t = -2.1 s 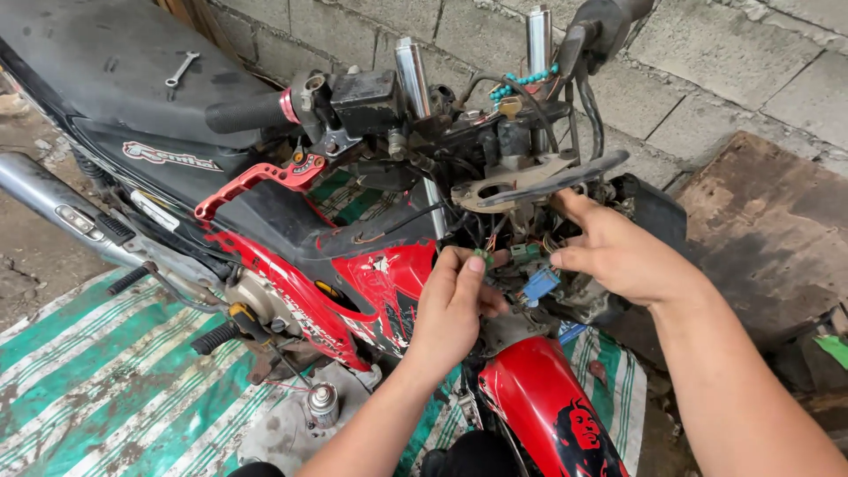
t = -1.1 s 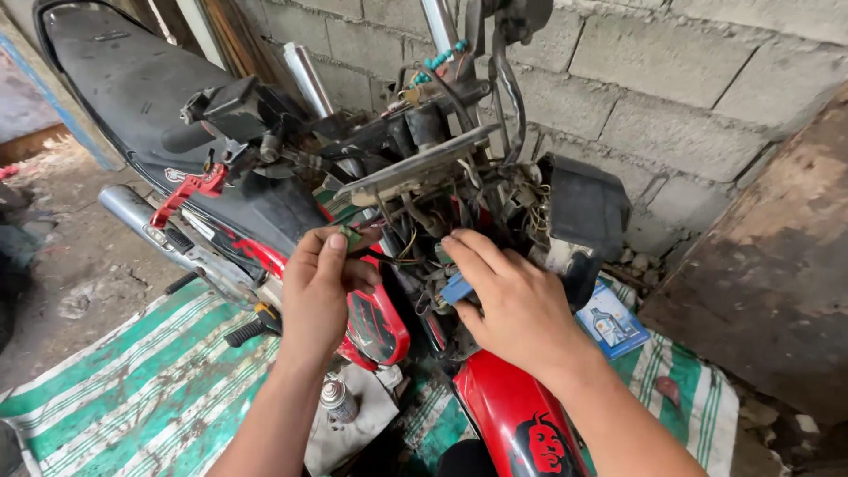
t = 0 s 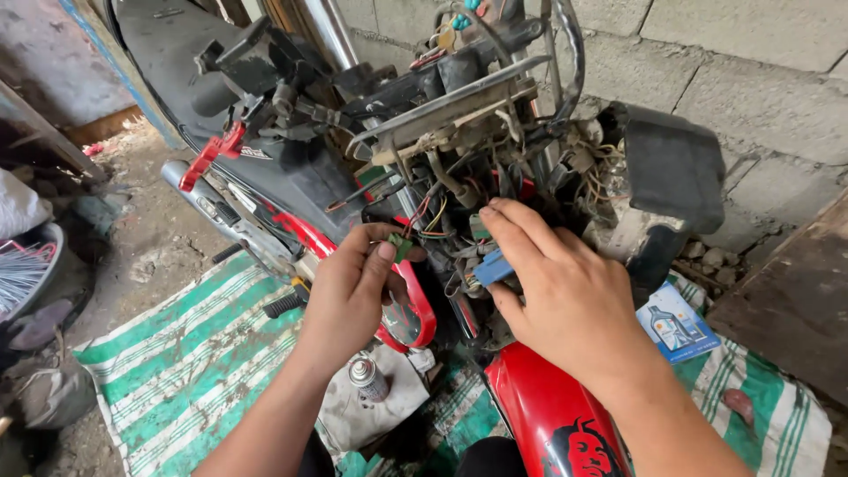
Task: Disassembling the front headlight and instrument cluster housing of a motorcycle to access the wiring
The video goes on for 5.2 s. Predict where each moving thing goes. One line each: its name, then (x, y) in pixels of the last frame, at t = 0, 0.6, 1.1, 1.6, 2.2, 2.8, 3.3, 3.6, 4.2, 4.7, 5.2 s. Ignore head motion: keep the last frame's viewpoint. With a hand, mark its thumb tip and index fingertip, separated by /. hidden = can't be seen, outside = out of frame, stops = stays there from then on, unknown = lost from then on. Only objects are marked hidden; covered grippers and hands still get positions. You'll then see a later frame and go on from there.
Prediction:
small green wire connector plug: (400, 246) (432, 270) (438, 277) (448, 335) hidden hidden hidden hidden hidden hidden hidden
ignition key with carabiner: (444, 41) (444, 41) (444, 41) (444, 41) (444, 41) (444, 41) (444, 41) (444, 41) (444, 41) (444, 41) (426, 57)
left hand: (389, 247)/(404, 237) (421, 281)/(428, 257) (427, 300)/(437, 274) (425, 348)/(447, 338) (375, 254)/(401, 268) (392, 264)/(405, 293) (362, 242)/(359, 277) (319, 260)/(345, 263) (333, 264)/(356, 277) (343, 268)/(375, 275) (368, 274)/(395, 290)
right hand: (503, 286)/(493, 208) (504, 287)/(485, 213) (527, 308)/(510, 224) unknown

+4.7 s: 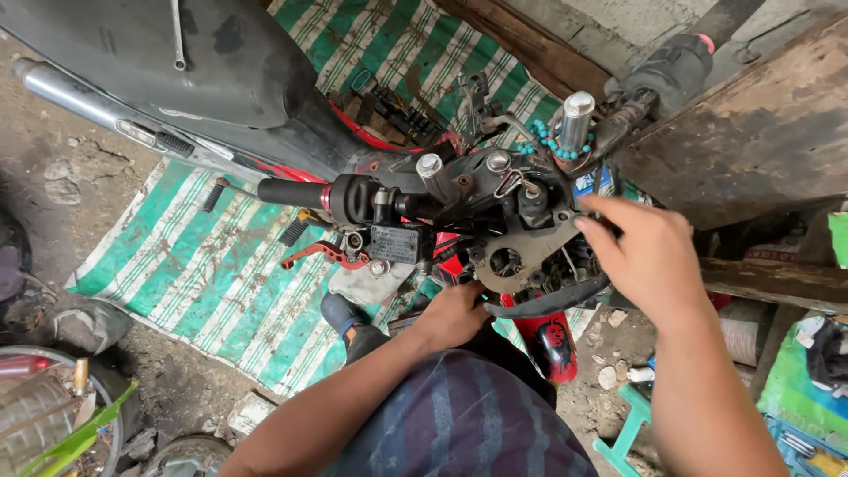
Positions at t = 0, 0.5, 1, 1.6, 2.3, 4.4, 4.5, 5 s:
small green wire connector plug: hidden hidden hidden (495, 303) (510, 292) hidden (502, 282) (499, 284)
motorcycle handlebar and front steering assembly: (533, 212) (533, 212) (533, 212) (526, 202) (538, 194) (520, 180) stops
left hand: (485, 311)/(489, 299) (495, 308)/(495, 298) (488, 308)/(488, 301) (492, 315)/(497, 298) (504, 304)/(507, 285) (505, 287)/(506, 279) (504, 287)/(505, 276) (498, 288)/(498, 284)
right hand: (586, 230)/(586, 204) (542, 208)/(547, 184) (541, 261)/(556, 230) (524, 302)/(556, 274) (580, 274)/(567, 251) (500, 310)/(501, 314) (510, 305)/(509, 313) (501, 333)/(513, 330)

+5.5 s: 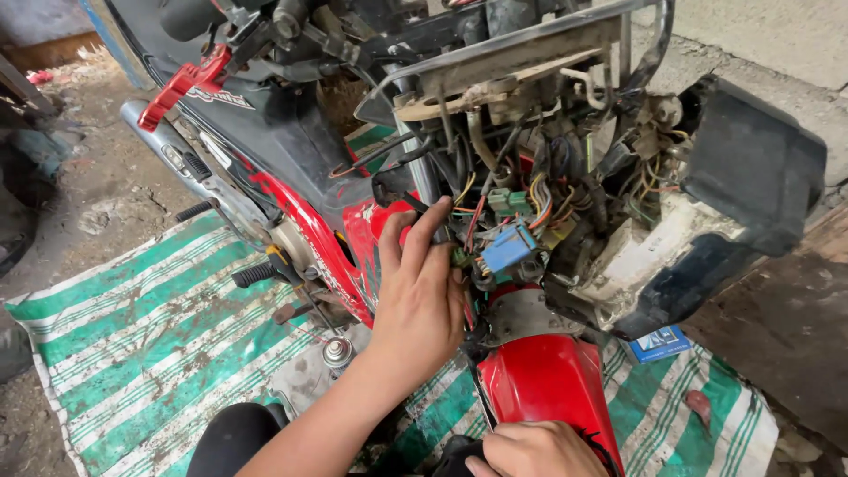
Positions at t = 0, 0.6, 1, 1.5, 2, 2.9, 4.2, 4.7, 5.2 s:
small green wire connector plug: (461, 258) (452, 259) (459, 262) (470, 264) (466, 264) (456, 264) (530, 289) hidden hidden
left hand: (454, 272)/(457, 257) (460, 274)/(461, 255) (458, 276)/(459, 257) (456, 280)/(455, 258) (464, 281)/(467, 258) (481, 286)/(459, 268) unknown

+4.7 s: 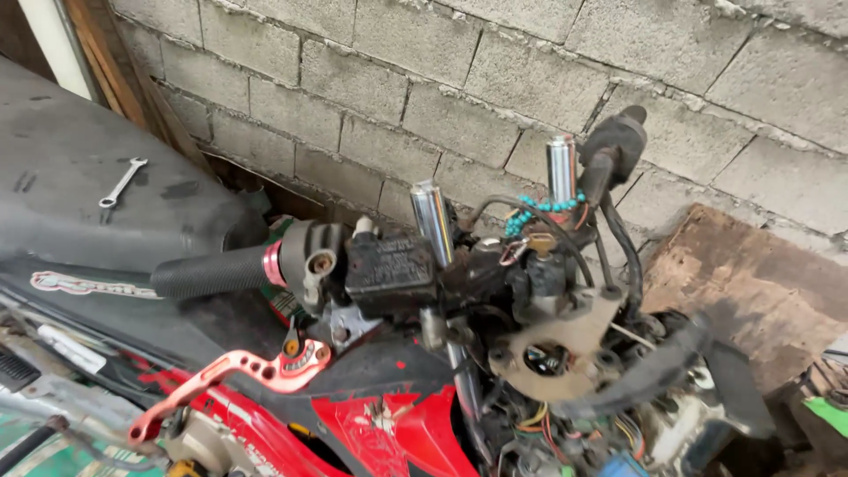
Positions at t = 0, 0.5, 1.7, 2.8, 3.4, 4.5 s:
motorcycle handlebar and front steering assembly: (546, 285) (546, 285) (561, 297) (560, 291) (553, 298) (584, 288)

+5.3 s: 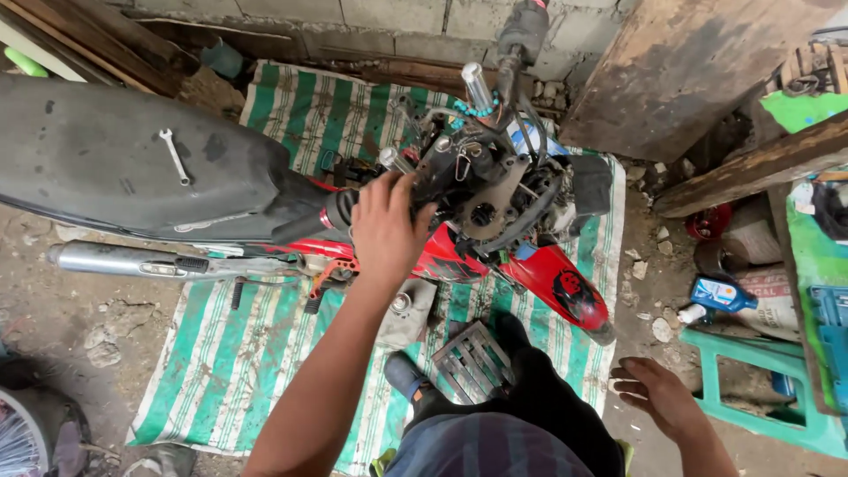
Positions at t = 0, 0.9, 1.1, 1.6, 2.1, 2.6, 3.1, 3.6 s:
left hand: (427, 203)/(410, 171) (488, 280)/(509, 283) (541, 326)/(522, 294) (460, 328)/(481, 334) (480, 317)/(489, 332) (526, 315)/(506, 301) (480, 310)/(515, 303) (479, 349)/(490, 357)
right hand: (634, 361)/(619, 361) (511, 293)/(497, 288) (511, 294)/(481, 314) (502, 309)/(492, 305) (514, 340)/(493, 318) (492, 327)/(478, 320) (510, 316)/(497, 300) (581, 351)/(575, 366)

